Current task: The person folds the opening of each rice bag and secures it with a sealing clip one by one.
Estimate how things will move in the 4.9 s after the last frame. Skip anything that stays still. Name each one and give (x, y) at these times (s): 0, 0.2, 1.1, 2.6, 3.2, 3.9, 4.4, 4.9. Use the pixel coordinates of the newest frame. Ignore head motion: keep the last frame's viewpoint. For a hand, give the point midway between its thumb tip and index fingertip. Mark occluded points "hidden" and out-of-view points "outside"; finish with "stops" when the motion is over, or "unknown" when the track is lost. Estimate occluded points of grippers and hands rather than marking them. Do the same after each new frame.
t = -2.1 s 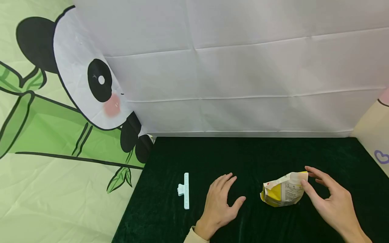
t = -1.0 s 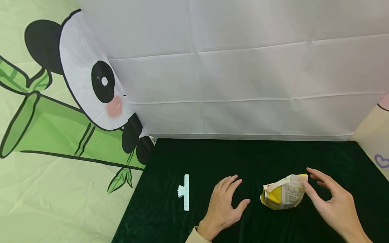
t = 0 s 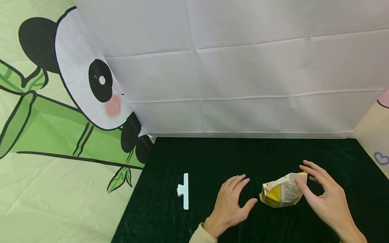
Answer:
left hand: (247, 188) (248, 188) (251, 187) (259, 187) (263, 188) (270, 183) (273, 181) (276, 179)
right hand: (291, 171) (290, 170) (286, 171) (282, 174) stops

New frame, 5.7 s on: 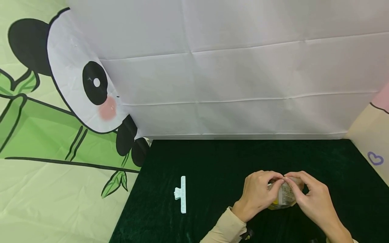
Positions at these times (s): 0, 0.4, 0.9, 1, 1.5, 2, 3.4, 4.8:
left hand: (277, 179) (277, 179) (276, 179) (276, 179) (274, 180) (273, 180) (269, 183) (267, 184)

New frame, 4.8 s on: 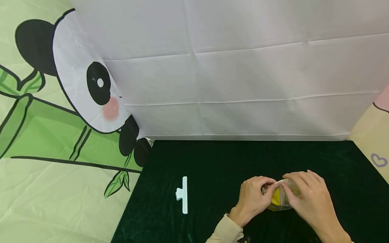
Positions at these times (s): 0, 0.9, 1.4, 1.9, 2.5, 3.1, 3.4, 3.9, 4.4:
yellow and white rice bag: (280, 195) (279, 195) (279, 195) (279, 195) (278, 195) (278, 200) (277, 203) (275, 209) (274, 211)
left hand: (270, 183) (269, 183) (268, 184) (268, 184) (265, 185) (264, 190) (263, 193) (261, 197) (261, 199)
right hand: (276, 180) (274, 182) (274, 182) (274, 181) (273, 182) (272, 185) (271, 188) (267, 194) (267, 201)

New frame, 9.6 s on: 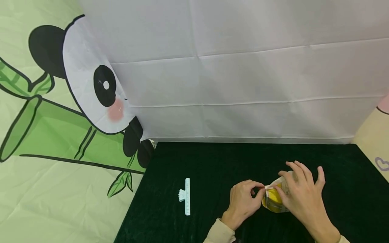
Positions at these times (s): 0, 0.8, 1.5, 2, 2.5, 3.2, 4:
yellow and white rice bag: (278, 196) (276, 191) (276, 192) (277, 189) (283, 188) (293, 197) (292, 201)
left hand: (258, 187) (243, 187) (234, 189) (231, 185) (233, 185) (227, 185) (211, 183)
right hand: (272, 181) (271, 174) (273, 177) (272, 173) (279, 172) (289, 179) (287, 182)

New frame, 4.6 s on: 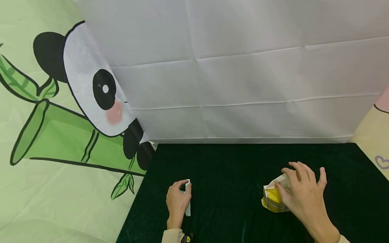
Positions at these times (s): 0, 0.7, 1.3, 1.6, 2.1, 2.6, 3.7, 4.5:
light blue sealing clip: (188, 197) (188, 197) (189, 197) (191, 196) (193, 196) (196, 190) (194, 189) (196, 187)
yellow and white rice bag: (277, 195) (277, 186) (279, 192) (280, 187) (280, 185) (280, 185) (275, 198) (274, 200)
left hand: (185, 181) (178, 186) (179, 190) (182, 188) (185, 191) (188, 185) (186, 184) (189, 183)
right hand: (274, 178) (273, 169) (276, 178) (277, 173) (277, 172) (276, 173) (272, 185) (272, 186)

